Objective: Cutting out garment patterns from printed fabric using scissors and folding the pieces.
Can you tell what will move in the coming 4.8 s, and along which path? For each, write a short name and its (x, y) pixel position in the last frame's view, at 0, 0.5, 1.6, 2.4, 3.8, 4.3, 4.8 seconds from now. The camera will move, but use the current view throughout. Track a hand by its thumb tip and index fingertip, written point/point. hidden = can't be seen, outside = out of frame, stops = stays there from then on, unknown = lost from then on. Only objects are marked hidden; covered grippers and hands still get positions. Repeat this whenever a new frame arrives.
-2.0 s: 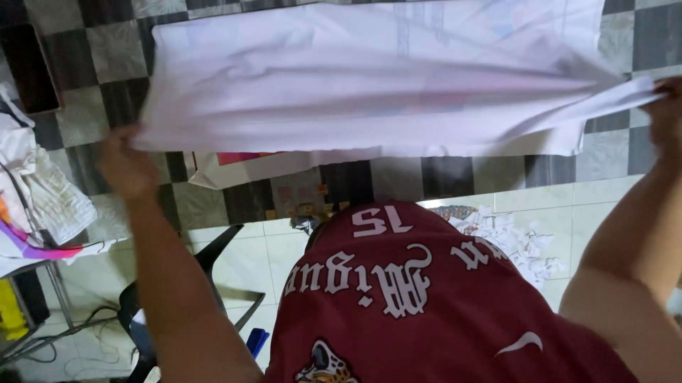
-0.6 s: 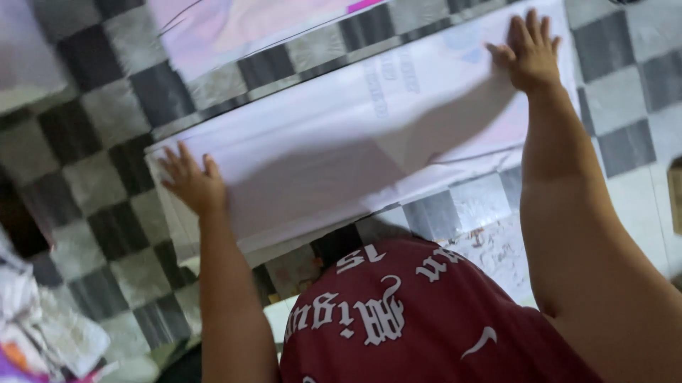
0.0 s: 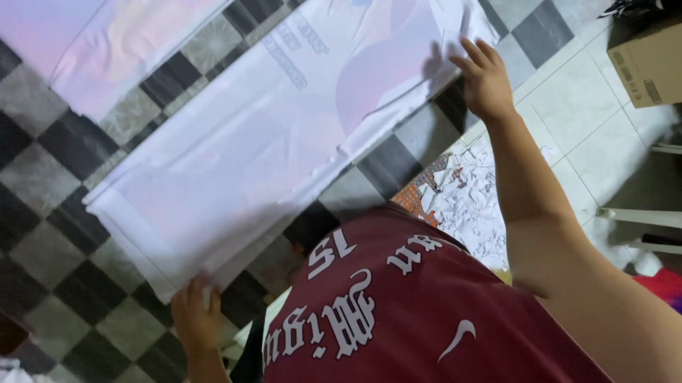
folded white printed fabric: (290, 144) (295, 145) (302, 117) (291, 118) (307, 137) (301, 119) (304, 107)
left hand: (212, 289)/(197, 272) (202, 291)/(203, 288) (29, 239)/(17, 231) (101, 288)/(97, 277) (201, 311)/(193, 298) (194, 298)/(193, 293) (190, 292)/(187, 284)
right hand: (467, 71)/(453, 57) (493, 73)/(486, 52) unknown

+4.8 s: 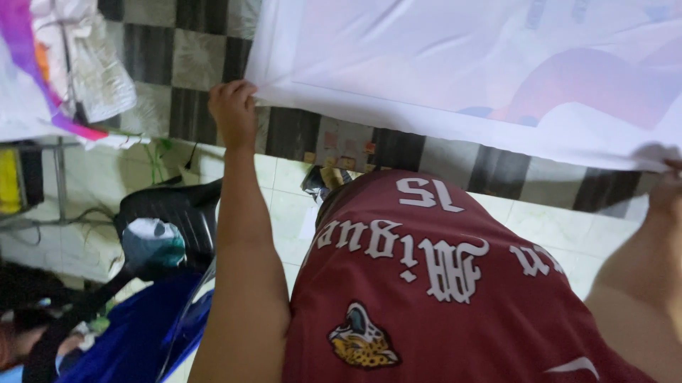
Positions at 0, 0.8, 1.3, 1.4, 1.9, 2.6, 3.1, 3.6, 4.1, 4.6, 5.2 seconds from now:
folded white printed fabric: (474, 64) (465, 69) (468, 69) (492, 49) (492, 49) (492, 49) (492, 49) (492, 49) (492, 49) (492, 49) (426, 94)
black scissors: hidden hidden hidden hidden hidden outside outside outside outside (514, 155) (284, 190)
left hand: (248, 95)/(254, 86) (240, 99)/(248, 89) (231, 99)/(242, 87) (244, 80)/(251, 72) (291, 57)/(263, 34) outside outside (338, 38)/outside (356, 45)/(340, 9) (278, 86)/(279, 67) (271, 111)/(268, 106)
right hand: (664, 154)/(664, 150) outside/(677, 156) outside outside (660, 105)/outside outside outside (654, 148)/outside (667, 164)/outside (513, 199)/(505, 184) (286, 214)/(297, 216)

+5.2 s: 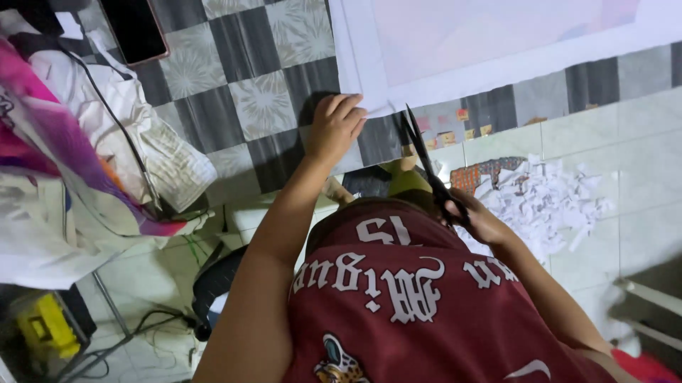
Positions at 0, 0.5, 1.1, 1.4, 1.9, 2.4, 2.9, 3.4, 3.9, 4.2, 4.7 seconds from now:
folded white printed fabric: (501, 40) (505, 50) (501, 46) (499, 47) (502, 45) (506, 38) (506, 28) (505, 20) (511, 11) (511, 6) outside
black scissors: (434, 179) (404, 154) (404, 153) (404, 153) (398, 123) (395, 121) (390, 91) (387, 91) (381, 57) (381, 59) (376, 27)
right hand: (440, 202)/(435, 205) (406, 178)/(404, 178) (404, 178)/(404, 179) (405, 178)/(408, 180) (400, 148)/(400, 150) (392, 147)/(397, 154) (390, 110)/(394, 124) (387, 112)/(393, 122) (383, 75)/(388, 101) (383, 83)/(389, 98) (379, 44)/(385, 71)

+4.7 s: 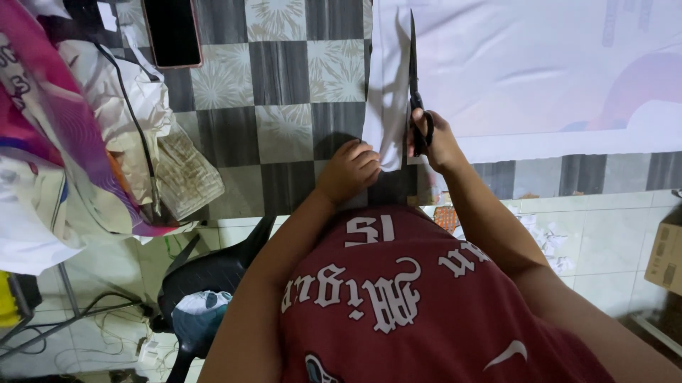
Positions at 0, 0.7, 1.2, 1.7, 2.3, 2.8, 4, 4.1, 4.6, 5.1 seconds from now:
black scissors: (416, 94) (414, 70) (410, 66) (433, 169) (646, 273) outside outside outside outside outside
narrow white fabric strip: (388, 87) (386, 88) (384, 91) (379, 144) (561, 302) hidden hidden hidden hidden hidden
left hand: (383, 168)/(376, 166) (383, 168)/(378, 164) (384, 168)/(377, 165) (411, 222)/(423, 212) (446, 141)/(456, 117) (489, 99)/(476, 65) (483, 99)/(474, 64) stops
right hand: (414, 106)/(410, 127) (413, 80)/(410, 102) (403, 80)/(405, 99) (427, 224)/(435, 194) (628, 290)/(629, 275) (677, 211)/(657, 214) outside outside outside outside

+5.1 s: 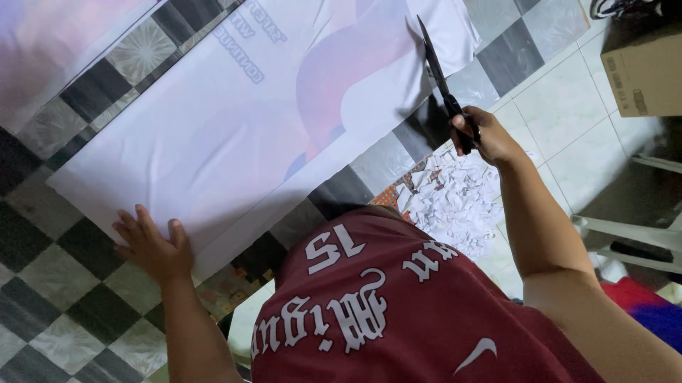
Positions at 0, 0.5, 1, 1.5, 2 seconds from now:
black scissors: (447, 96) (443, 87) (442, 83) (438, 67) (430, 53)
right hand: (453, 116)/(457, 125) (447, 110)/(454, 121) (448, 106)/(463, 115) (438, 88)/(447, 97) (434, 71)/(445, 84)

